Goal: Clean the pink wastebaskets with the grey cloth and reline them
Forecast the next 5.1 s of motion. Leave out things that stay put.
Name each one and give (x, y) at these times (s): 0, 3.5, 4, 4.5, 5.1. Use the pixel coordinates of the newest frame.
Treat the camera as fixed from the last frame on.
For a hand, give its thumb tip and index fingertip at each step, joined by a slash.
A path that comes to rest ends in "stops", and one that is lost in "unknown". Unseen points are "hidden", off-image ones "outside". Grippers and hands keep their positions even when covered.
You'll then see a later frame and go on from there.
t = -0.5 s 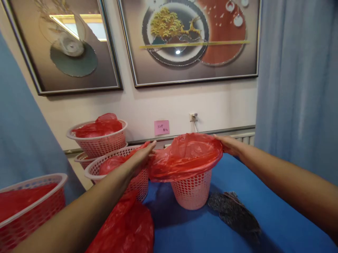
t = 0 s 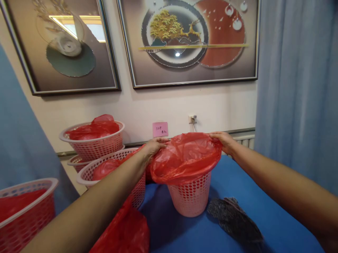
red bin liner: (186, 157) (191, 161) stops
left hand: (170, 147)/(170, 143) (162, 156)/(167, 158) (155, 175)/(156, 167) (165, 182)/(175, 163) (181, 175)/(184, 173)

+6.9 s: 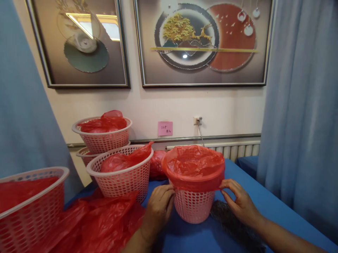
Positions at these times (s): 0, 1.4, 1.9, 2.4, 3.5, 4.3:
pink wastebasket: (194, 193) (190, 209) (191, 208) (195, 207) (191, 199) (190, 200)
red bin liner: (194, 167) (192, 179) (192, 179) (195, 197) (191, 179) (190, 176)
left hand: (173, 195)/(178, 194) (159, 187)/(161, 180) (162, 195)/(164, 195) (154, 228)/(161, 214) (169, 194)/(174, 190) (170, 186)/(173, 184)
right hand: (223, 191)/(219, 190) (225, 186)/(219, 183) (223, 186)/(219, 184) (239, 221)/(231, 214) (229, 194)/(215, 165) (196, 170)/(199, 169)

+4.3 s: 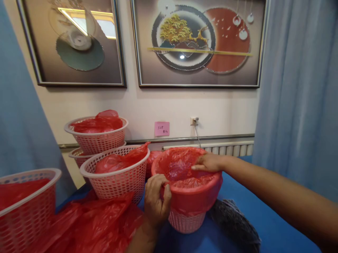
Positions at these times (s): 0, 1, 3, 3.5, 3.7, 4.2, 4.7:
pink wastebasket: (187, 200) (187, 199) (228, 155) (222, 155) (222, 154) (225, 157) (225, 157)
red bin liner: (187, 176) (187, 174) (232, 141) (223, 142) (223, 142) (226, 146) (226, 146)
left hand: (167, 186)/(170, 184) (161, 181)/(156, 179) (182, 225)/(185, 223) unknown
right hand: (192, 170)/(195, 169) (224, 205)/(224, 195) (234, 149)/(235, 150) (224, 147)/(226, 146) (224, 148)/(226, 145) (215, 180)/(216, 168) (201, 233)/(193, 230)

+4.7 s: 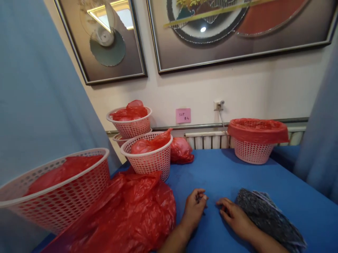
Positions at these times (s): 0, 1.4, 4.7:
pink wastebasket: (149, 158) (184, 160) (215, 169)
filled red plastic bag: (151, 144) (189, 161) (155, 158)
left hand: (208, 194)/(205, 191) (197, 189)/(198, 191) (164, 170)/(151, 161)
right hand: (222, 211)/(214, 207) (226, 205)/(218, 197) (229, 191)/(234, 178)

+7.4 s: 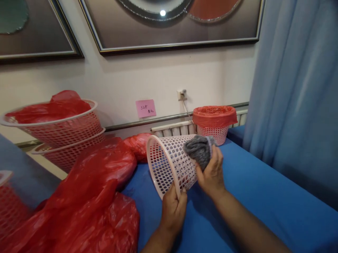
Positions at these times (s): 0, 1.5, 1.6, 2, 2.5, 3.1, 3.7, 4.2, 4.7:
pink wastebasket: (177, 163) (180, 157) (182, 157) (183, 158) (181, 163) (177, 162) (181, 157) stops
grey cloth: (200, 150) (176, 175) (180, 170) (186, 164) (212, 151) (207, 154) (182, 179) (193, 160) (209, 153)
left hand: (185, 187)/(187, 176) (179, 192)/(181, 186) (179, 193)/(181, 186) (184, 200)/(190, 188) (178, 194)/(178, 177) (182, 201)/(188, 182) (173, 194)/(174, 179) (174, 189)/(177, 183) (170, 194)/(172, 198)
right hand: (198, 164)/(215, 146) (179, 191)/(175, 175) (186, 181)/(183, 165) (190, 178)/(191, 160) (212, 153)/(215, 144) (208, 158)/(209, 147) (184, 195)/(184, 178) (195, 172)/(195, 157) (208, 158)/(212, 147)

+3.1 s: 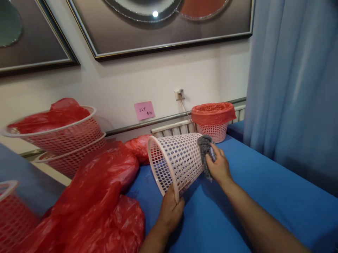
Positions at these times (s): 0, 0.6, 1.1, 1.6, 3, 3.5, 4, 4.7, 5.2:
pink wastebasket: (177, 162) (181, 156) (182, 155) (182, 157) (179, 158) (180, 157) (181, 156) (182, 155) (179, 157)
grey cloth: (206, 151) (182, 177) (192, 158) (208, 150) (215, 152) (210, 152) (179, 174) (181, 170) (204, 153)
left hand: (184, 199)/(189, 180) (175, 192)/(175, 178) (176, 188)/(179, 182) (173, 193)/(175, 197) stops
right hand: (207, 155)/(208, 144) (186, 193)/(184, 176) (196, 170)/(195, 155) (208, 155)/(211, 144) (215, 151)/(219, 144) (209, 155)/(211, 146) (185, 190)/(181, 174) (189, 178)/(187, 164) (206, 158)/(207, 147)

